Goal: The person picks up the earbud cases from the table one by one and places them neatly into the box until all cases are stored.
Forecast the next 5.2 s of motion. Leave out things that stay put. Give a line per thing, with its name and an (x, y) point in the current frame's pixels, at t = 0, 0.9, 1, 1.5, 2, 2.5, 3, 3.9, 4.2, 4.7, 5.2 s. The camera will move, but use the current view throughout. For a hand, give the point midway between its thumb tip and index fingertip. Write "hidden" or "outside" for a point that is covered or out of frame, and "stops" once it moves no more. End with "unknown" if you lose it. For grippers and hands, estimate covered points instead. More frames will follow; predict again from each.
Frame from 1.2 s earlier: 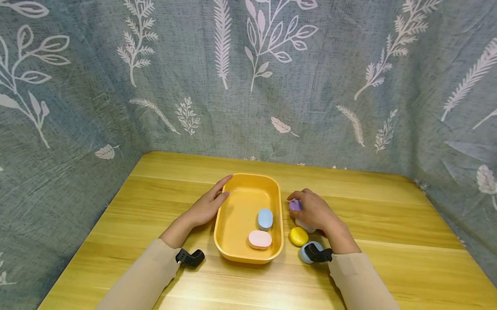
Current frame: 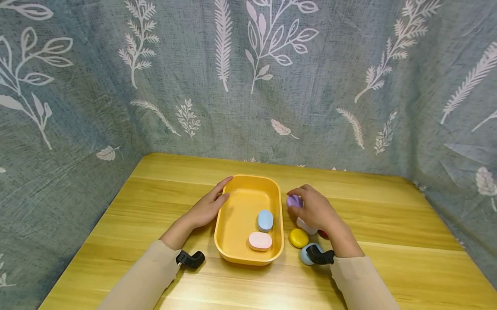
round purple earbud case: (295, 202) (292, 199) (291, 199) (286, 201) (279, 204) (273, 209) (265, 215) (251, 224) (247, 226) (243, 230) (241, 233)
right hand: (293, 199) (289, 196) (288, 197) (283, 197) (277, 201) (271, 208) (263, 213) (250, 222) (246, 224) (242, 228) (240, 231)

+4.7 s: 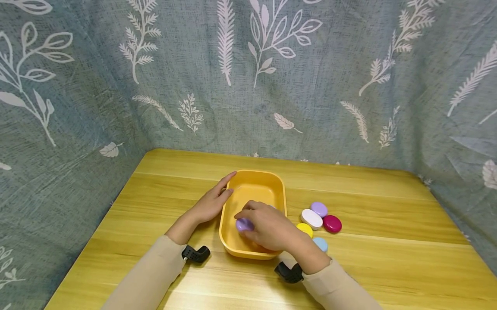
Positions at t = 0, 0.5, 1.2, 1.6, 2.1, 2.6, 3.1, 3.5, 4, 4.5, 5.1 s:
round purple earbud case: (245, 225) (243, 227) (240, 232) (240, 235) stops
right hand: (244, 223) (242, 225) (240, 229) (239, 232) (238, 234) (239, 232) (243, 229) (246, 227) (253, 222) (258, 220) (267, 221)

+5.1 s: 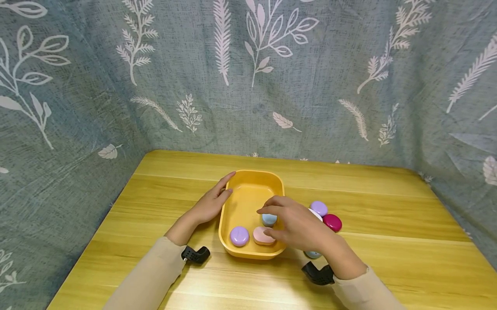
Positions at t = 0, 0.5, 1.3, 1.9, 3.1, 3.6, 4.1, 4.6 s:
right hand: (266, 221) (276, 218) (287, 207) (300, 197) (310, 214) (310, 219) (310, 216) (310, 214)

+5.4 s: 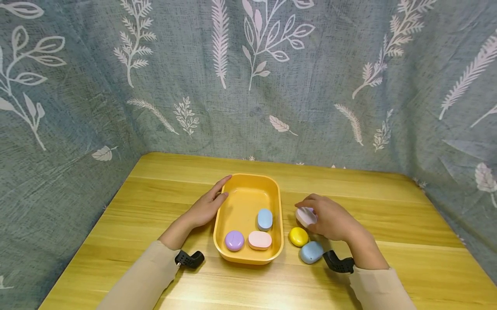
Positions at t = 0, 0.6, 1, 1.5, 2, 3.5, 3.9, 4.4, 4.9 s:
white oval earbud case: (306, 217) (304, 214) (302, 212) (299, 209) (293, 207) (263, 206) (259, 208) (254, 211) (253, 213)
right hand: (305, 214) (303, 210) (301, 209) (297, 205) (291, 205) (264, 204) (259, 206) (255, 209) (254, 211)

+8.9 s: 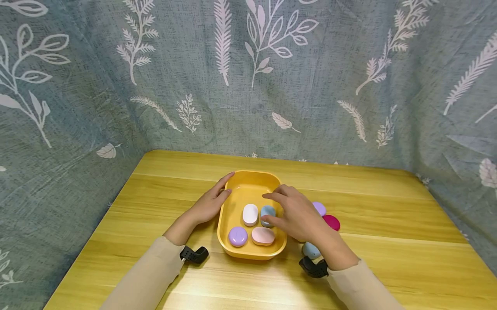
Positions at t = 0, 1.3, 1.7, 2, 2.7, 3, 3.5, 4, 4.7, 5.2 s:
round yellow earbud case: hidden (301, 231) (301, 231) (301, 231) (301, 231) (301, 231) (299, 229) (299, 226) (299, 216) (294, 206)
right hand: (268, 207) (294, 216) (303, 226) (305, 229) (300, 227) (299, 227) (297, 228) (298, 223) (298, 214) (293, 206)

